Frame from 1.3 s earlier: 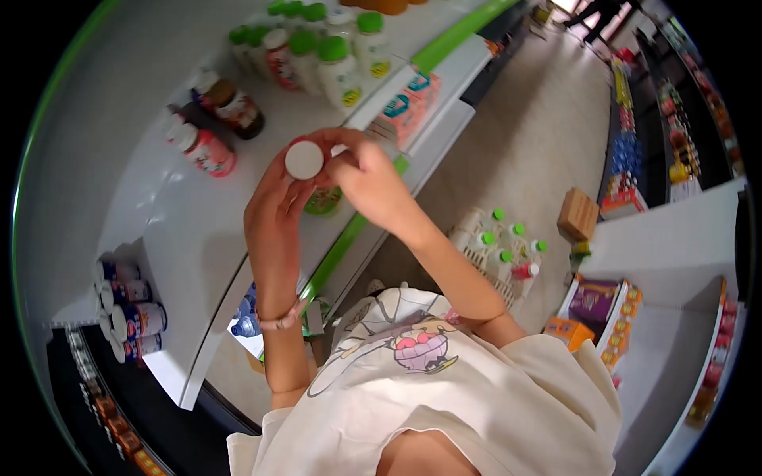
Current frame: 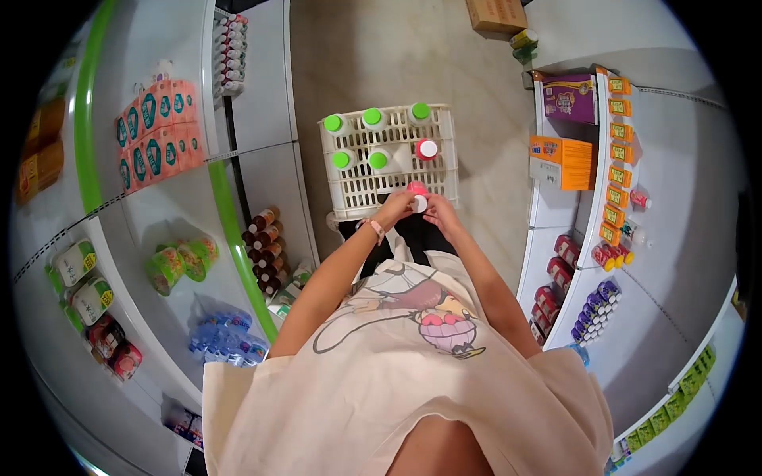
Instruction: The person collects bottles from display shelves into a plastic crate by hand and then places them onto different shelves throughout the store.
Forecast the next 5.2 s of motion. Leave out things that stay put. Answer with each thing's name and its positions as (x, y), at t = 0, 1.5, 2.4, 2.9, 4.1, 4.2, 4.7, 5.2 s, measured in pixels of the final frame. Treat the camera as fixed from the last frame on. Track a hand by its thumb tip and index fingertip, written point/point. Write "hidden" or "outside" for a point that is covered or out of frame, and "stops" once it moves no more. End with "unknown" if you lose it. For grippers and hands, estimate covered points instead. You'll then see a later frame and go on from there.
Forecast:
pink bottle with white cap: (418, 198) (419, 182) (419, 182) (419, 182) (419, 182) (419, 182) (426, 184) (426, 183)
pink bottle with white cap: (125, 369) (125, 369) (129, 384) (183, 357) (403, 195) (402, 193) (396, 187) (444, 183)
left hand: (415, 196)/(420, 195) (187, 332)/(187, 317) (134, 419)/(124, 403) (178, 405)/(168, 382) (399, 194)/(408, 195) (399, 189)/(408, 189) (402, 192)/(400, 180) (453, 206)/(451, 190)
right hand: (427, 200)/(422, 197) (184, 305)/(180, 312) (130, 402)/(122, 394) (181, 394)/(166, 380) (406, 207)/(404, 201) (406, 207)/(405, 199) (430, 193)/(439, 173) (455, 189)/(463, 176)

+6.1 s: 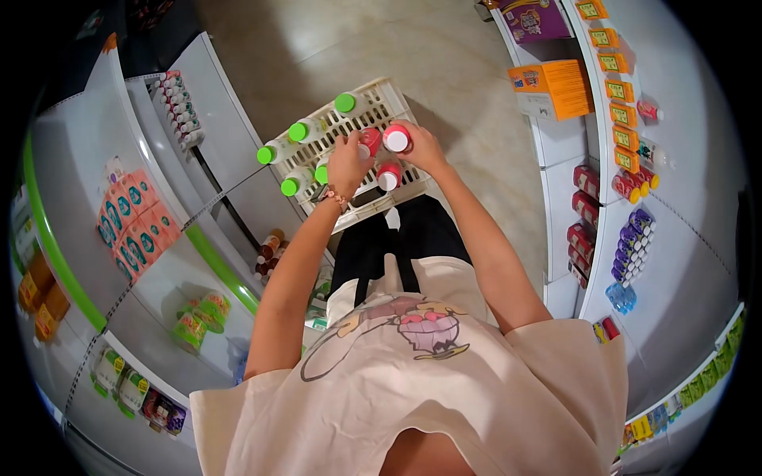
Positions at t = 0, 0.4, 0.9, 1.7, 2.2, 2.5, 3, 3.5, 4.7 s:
brown bottle with gold cap: (159, 414) (159, 414) (159, 414) (159, 414) (159, 414) (160, 417) (182, 424) (306, 327) (410, 183)
left hand: (369, 159)/(362, 139) (370, 154)/(366, 133) (363, 166)/(354, 134) (273, 320)/(259, 311) (208, 455)/(197, 450) (173, 436)/(166, 433) (194, 450)/(182, 441) (306, 371)/(283, 340) (372, 233)/(367, 221)
right hand: (397, 152)/(396, 124) (397, 161)/(390, 134) (423, 164)/(422, 133) (309, 266)/(308, 255) (214, 443)/(206, 438) (172, 437)/(155, 436) (201, 441)/(178, 434) (310, 343)/(293, 319) (406, 203)/(413, 167)

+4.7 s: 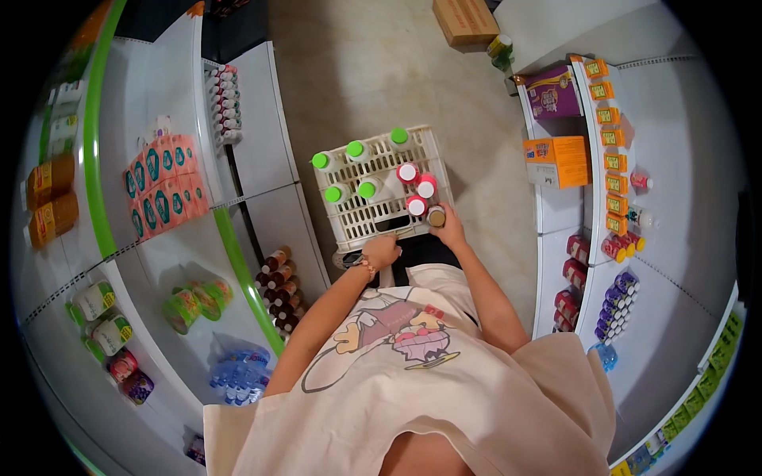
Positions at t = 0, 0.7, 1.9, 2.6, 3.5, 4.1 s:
purple bottle with white cap: (137, 387) (137, 387) (136, 392) (276, 349) (384, 224) (377, 216)
left hand: (398, 249)/(394, 240) (315, 282)/(313, 275) (150, 422)/(141, 414) (255, 378)/(254, 362) (382, 236)/(383, 227) (372, 225)/(371, 209)
right hand: (430, 231)/(441, 202) (385, 261)/(397, 256) (152, 404)/(131, 392) (275, 375)/(259, 348) (392, 250)/(388, 230) (382, 238)/(382, 216)

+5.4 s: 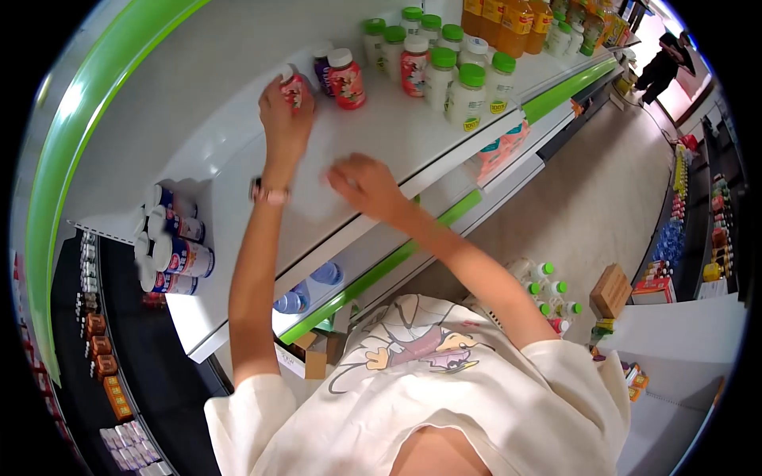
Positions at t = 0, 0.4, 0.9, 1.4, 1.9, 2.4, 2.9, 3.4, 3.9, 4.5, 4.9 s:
pink bottle with white cap: (292, 89) (308, 109) (459, 263) (519, 339) (522, 346) (524, 343) (523, 343) (525, 346) (529, 343) (539, 334) (539, 334)
left hand: (310, 101)/(287, 77) (309, 103)/(298, 87) (490, 269)/(494, 243) (531, 346)/(534, 331) (534, 346)/(528, 347) (537, 341)/(529, 341) (532, 341)/(527, 339) (531, 343)/(530, 346) (537, 329)/(544, 314) stops
right hand: (336, 182)/(335, 182) (306, 137)/(314, 113) (461, 274)/(463, 239) (528, 344)/(526, 334) (532, 361)/(527, 357) (532, 358)/(528, 354) (529, 355)/(526, 352) (527, 354)/(525, 353) (528, 343)/(535, 346) (538, 334)/(547, 333) (538, 337)/(550, 333)

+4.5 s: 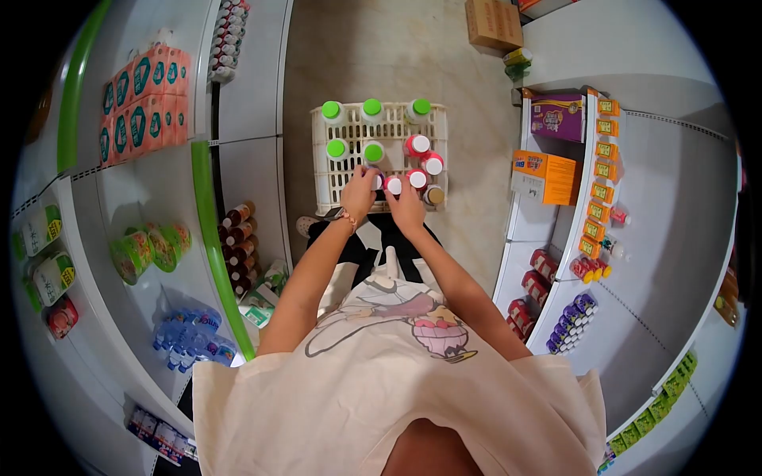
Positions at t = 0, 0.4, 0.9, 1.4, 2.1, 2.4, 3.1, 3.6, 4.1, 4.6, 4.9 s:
red-pink bottle with white cap: (61, 318) (61, 318) (61, 318) (61, 318) (58, 323) (112, 354) (322, 226) (333, 187) (335, 194) (335, 185) (335, 185)
left hand: (372, 194)/(376, 174) (373, 196)/(374, 169) (331, 221)/(315, 204) (145, 319)/(141, 295) (58, 355)/(55, 342) (106, 398)/(95, 383) (319, 234)/(318, 222) (332, 193)/(332, 186) (333, 196)/(333, 189) (321, 201)/(321, 195) (257, 251)/(262, 237)
right hand: (388, 194)/(401, 177) (391, 196)/(405, 174) (398, 218)/(403, 207) (178, 255)/(173, 245) (70, 349)/(57, 330) (120, 390)/(92, 365) (331, 248)/(321, 217) (341, 216)/(341, 189) (338, 212)/(338, 193) (342, 218)/(346, 205) (306, 260)/(306, 251)

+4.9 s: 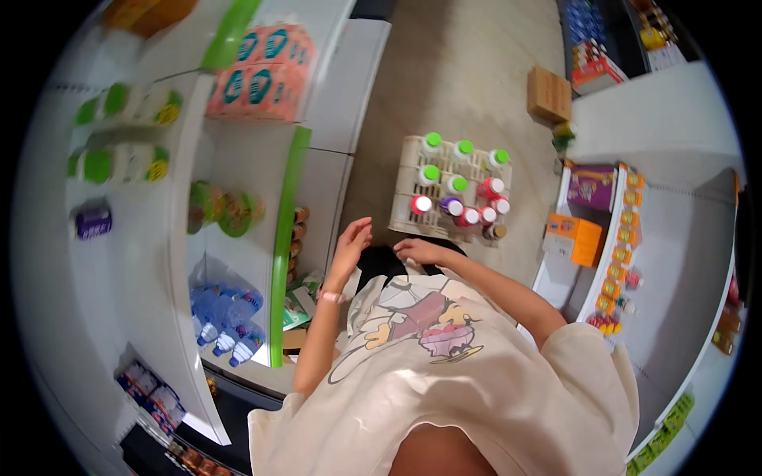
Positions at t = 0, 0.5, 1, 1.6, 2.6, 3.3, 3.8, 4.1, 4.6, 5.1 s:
purple bottle with white lettering: (92, 221) (92, 221) (86, 220) (261, 307) (431, 220) stops
left hand: (368, 231)/(371, 222) (98, 318)/(89, 294) (82, 263)/(83, 247) (249, 338)/(226, 315) (441, 218)/(422, 222) (426, 220)/(419, 228) (386, 306)/(386, 304) (399, 353)/(399, 350) (401, 382)/(403, 379) (390, 393)/(392, 391)
right hand: (395, 256)/(392, 250) (127, 299)/(114, 286) (92, 248)/(86, 217) (274, 325)/(240, 293) (442, 247)/(438, 231) (463, 248)/(462, 243) (467, 263)/(462, 258) (487, 439)/(472, 429) outside outside

